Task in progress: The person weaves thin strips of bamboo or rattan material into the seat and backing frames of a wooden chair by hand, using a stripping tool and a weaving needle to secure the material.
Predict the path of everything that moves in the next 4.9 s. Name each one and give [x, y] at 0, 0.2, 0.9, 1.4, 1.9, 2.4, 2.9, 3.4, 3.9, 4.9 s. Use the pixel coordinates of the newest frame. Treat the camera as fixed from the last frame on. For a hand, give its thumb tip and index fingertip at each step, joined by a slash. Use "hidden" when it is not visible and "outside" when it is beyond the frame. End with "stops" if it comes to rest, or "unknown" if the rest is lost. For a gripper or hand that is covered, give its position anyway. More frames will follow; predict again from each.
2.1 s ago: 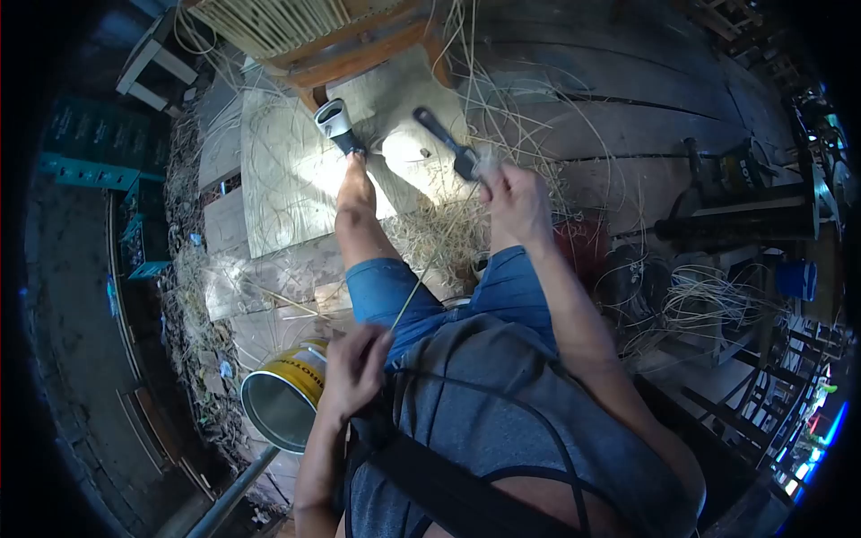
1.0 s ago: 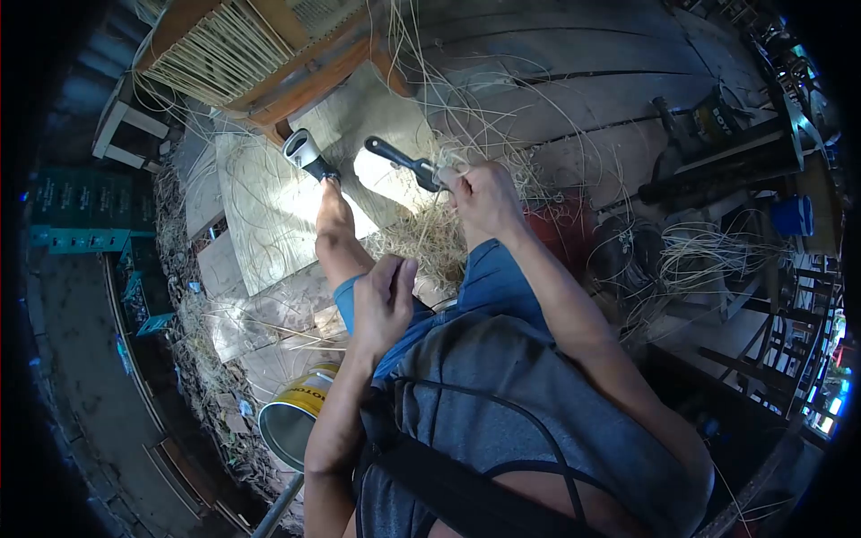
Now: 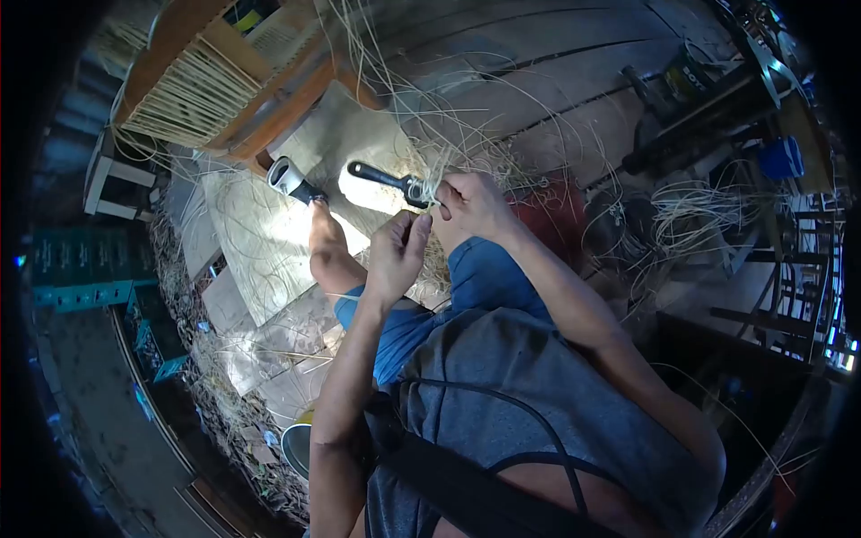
black two-handled stripping tool (spokeshave): [414, 190] [438, 178] [430, 111] [430, 122] [413, 178] [473, 57] [406, 162] [487, 34] [392, 143] [341, 231]
long thin rattan strip: [430, 206] [443, 208] [408, 237] [422, 203] [431, 192] [430, 200] [426, 182] [442, 183] [415, 161] [357, 237]
left hand: [427, 220]/[423, 238] [436, 233]/[428, 246] [371, 350]/[373, 361] [390, 240]/[366, 211] [428, 204]/[419, 226] [367, 364]/[364, 378] [421, 194]/[424, 217] [377, 364]/[374, 375] [407, 179]/[410, 197] [345, 256]/[336, 254]
right hand: [437, 187]/[446, 198] [448, 181]/[450, 195] [452, 113]/[457, 129] [447, 123]/[459, 141] [433, 179]/[450, 189] [495, 59]/[500, 70] [431, 166]/[446, 173] [496, 44]/[503, 56] [418, 136]/[428, 148] [351, 218]/[361, 225]

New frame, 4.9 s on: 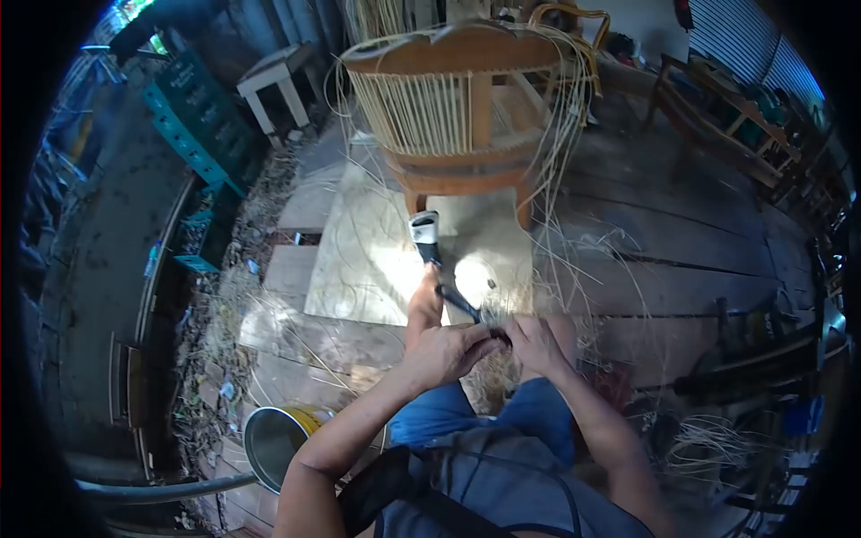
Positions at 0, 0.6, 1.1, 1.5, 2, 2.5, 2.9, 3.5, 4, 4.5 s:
black two-handled stripping tool (spokeshave): [487, 323] [712, 207] [712, 228] [692, 287] [508, 340] [499, 395] [491, 390] [486, 393] stops
long thin rattan strip: [498, 336] [477, 81] [614, 69] [531, 47] hidden hidden hidden hidden hidden hidden
long thin rattan strip: hidden hidden hidden hidden hidden [448, 271] [453, 264] [591, 26] [438, 8] [430, 29]
left hand: [493, 347]/[483, 340] [180, 139]/[179, 137] [436, 11]/[432, 10] [466, 53]/[474, 52] [491, 331]/[492, 334] [472, 297]/[457, 291] [494, 300]/[492, 303] outside [326, 1]/[333, 12] [336, 46]/[333, 59]
right hand: [504, 320]/[501, 329] [721, 209]/[714, 221] [721, 232]/[713, 231] [691, 294]/[683, 295] [523, 340]/[511, 353] [510, 389]/[503, 401] [500, 387]/[494, 400] [491, 387]/[487, 398] stops

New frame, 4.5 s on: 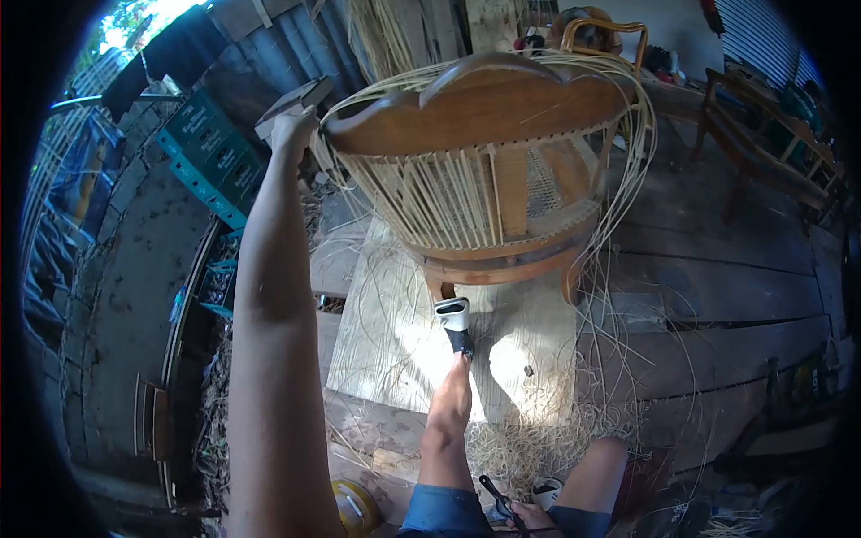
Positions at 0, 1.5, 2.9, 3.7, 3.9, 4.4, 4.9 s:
black two-handled stripping tool (spokeshave): [504, 507] [538, 484] [685, 470] [724, 391] [573, 516] [657, 444] [736, 375]
long thin rattan strip: hidden [417, 441] [575, 420] [548, 479] outside [509, 519] [436, 536]
left hand: [313, 106]/[311, 125] [413, 452]/[411, 456] [359, 528]/[358, 511] [334, 515]/[343, 506] outside [408, 531]/[406, 529] [364, 518]/[362, 518]
right hand: [514, 503]/[509, 510] [547, 477]/[534, 487] [699, 467]/[668, 479] [738, 375]/[729, 364] [594, 514]/[569, 512] [675, 447]/[652, 440] [743, 375]/[723, 369]

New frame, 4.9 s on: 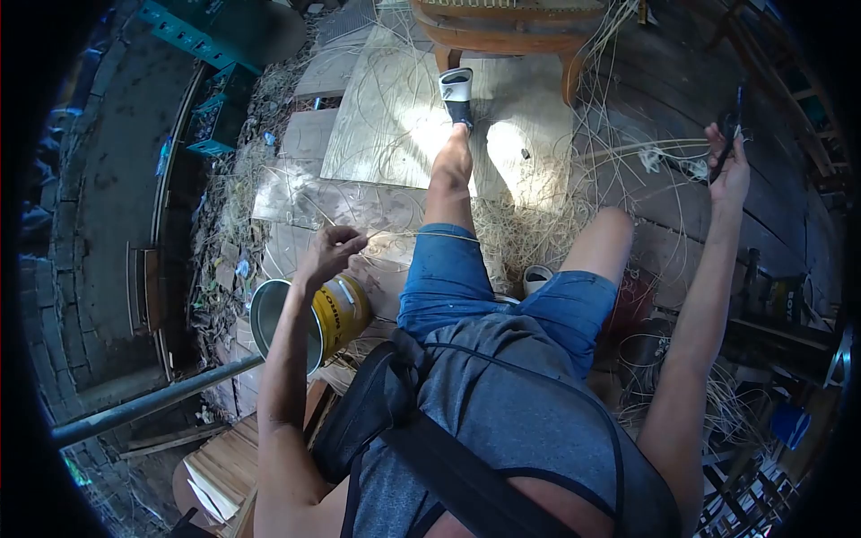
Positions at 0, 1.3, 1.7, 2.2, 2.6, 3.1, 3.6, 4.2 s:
black two-handled stripping tool (spokeshave): [729, 132] [517, 250] [513, 247] [601, 192] [556, 206] [642, 165] [590, 191] [649, 156]
long thin rattan strip: [451, 235] [520, 263] [522, 258] [534, 257] [556, 227] [551, 238] [587, 217] [566, 207]
left hand: [365, 240]/[362, 247] [523, 263]/[515, 256] [519, 263]/[512, 278] [452, 307]/[446, 309] [546, 240]/[535, 238] [443, 292]/[440, 293] [583, 216]/[568, 227] [449, 288]/[442, 261]
right hand: [736, 133]/[717, 123] [531, 256]/[520, 283] [529, 252]/[525, 276] [611, 200]/[602, 210] [576, 220]/[571, 227] [657, 180]/[639, 201] [601, 213]/[595, 213] [663, 174]/[648, 180]

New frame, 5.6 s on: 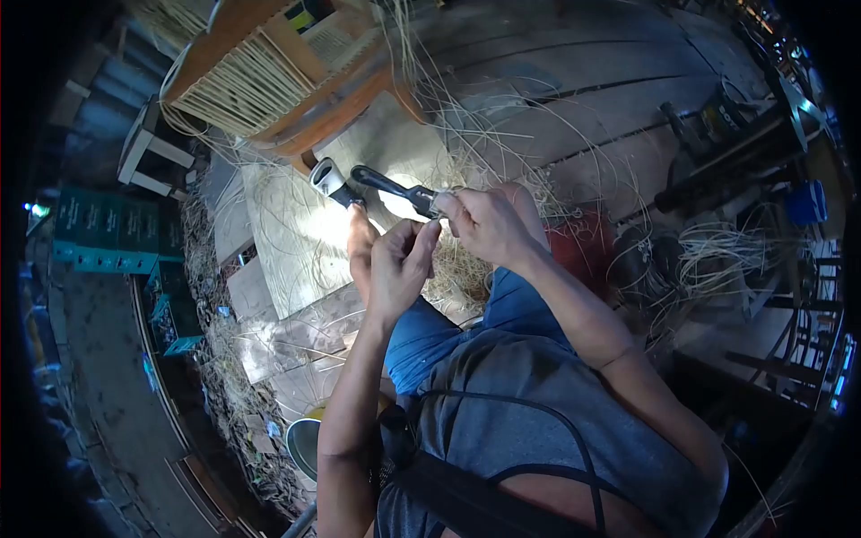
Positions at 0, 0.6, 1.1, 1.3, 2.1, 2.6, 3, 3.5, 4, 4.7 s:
black two-handled stripping tool (spokeshave): [424, 202] [457, 101] [405, 208] [457, 102] [470, 147] [433, 161] [414, 189] [415, 77] [553, 3] [617, 100]
long thin rattan strip: [440, 221] [420, 213] [419, 236] [433, 225] [467, 210] [442, 193] [430, 215] [388, 238] [382, 191] [275, 198]
left hand: [439, 226]/[435, 243] [385, 328]/[371, 312] [413, 247]/[410, 258] [389, 346]/[391, 353] [448, 253]/[444, 264] [438, 210]/[432, 200] [424, 233]/[427, 241] [358, 415]/[364, 420] [329, 438]/[334, 446] [139, 305]/[138, 294]
right hand: [444, 200]/[450, 210] [482, 100]/[486, 120] [424, 206]/[424, 205] [478, 102]/[485, 121] [487, 149]/[494, 164] [454, 161]/[465, 169] [435, 188]/[450, 197] [424, 65]/[439, 80] [555, 8]/[554, 24] [624, 87]/[619, 98]

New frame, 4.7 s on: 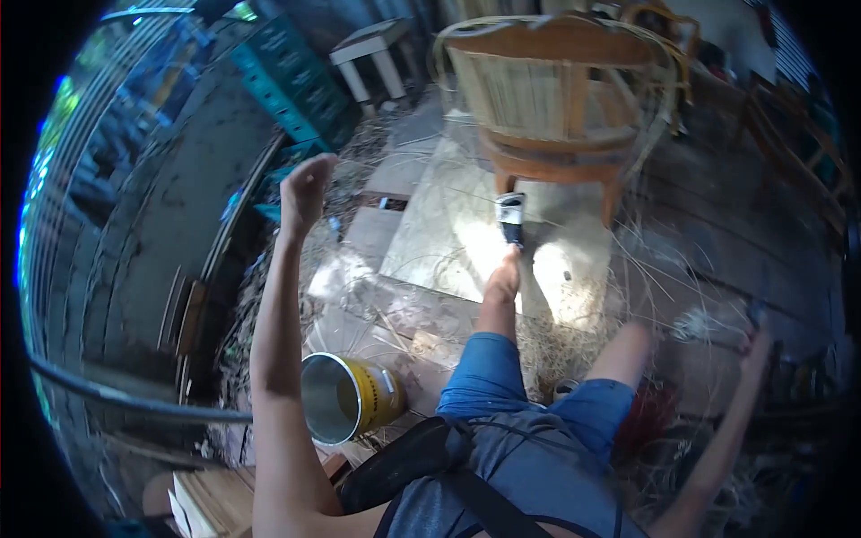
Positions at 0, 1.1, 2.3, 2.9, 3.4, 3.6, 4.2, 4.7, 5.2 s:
black two-handled stripping tool (spokeshave): [753, 320] [791, 334] [699, 443] [668, 527] [650, 334] [601, 323] [578, 369] [586, 350] [551, 299]
long thin rattan strip: [518, 208] [691, 80] [665, 39] [663, 136] hidden hidden hidden hidden hidden
long thin rattan strip: hidden hidden hidden hidden hidden hidden [468, 359] [468, 364] [446, 240]
left hand: [326, 166]/[332, 158] outside [629, 32]/[621, 15] [651, 121]/[662, 108] [651, 310]/[659, 316] [584, 267]/[578, 284] [463, 303]/[461, 304] [469, 354]/[469, 356] [482, 341]/[485, 338]
right hand: [764, 313]/[756, 319] [796, 337]/[791, 337] [710, 443]/[700, 440] [675, 528]/[666, 523] [665, 332]/[646, 340] [615, 316]/[598, 327] [590, 357]/[579, 366] [596, 346]/[582, 351] [569, 292]/[541, 293]

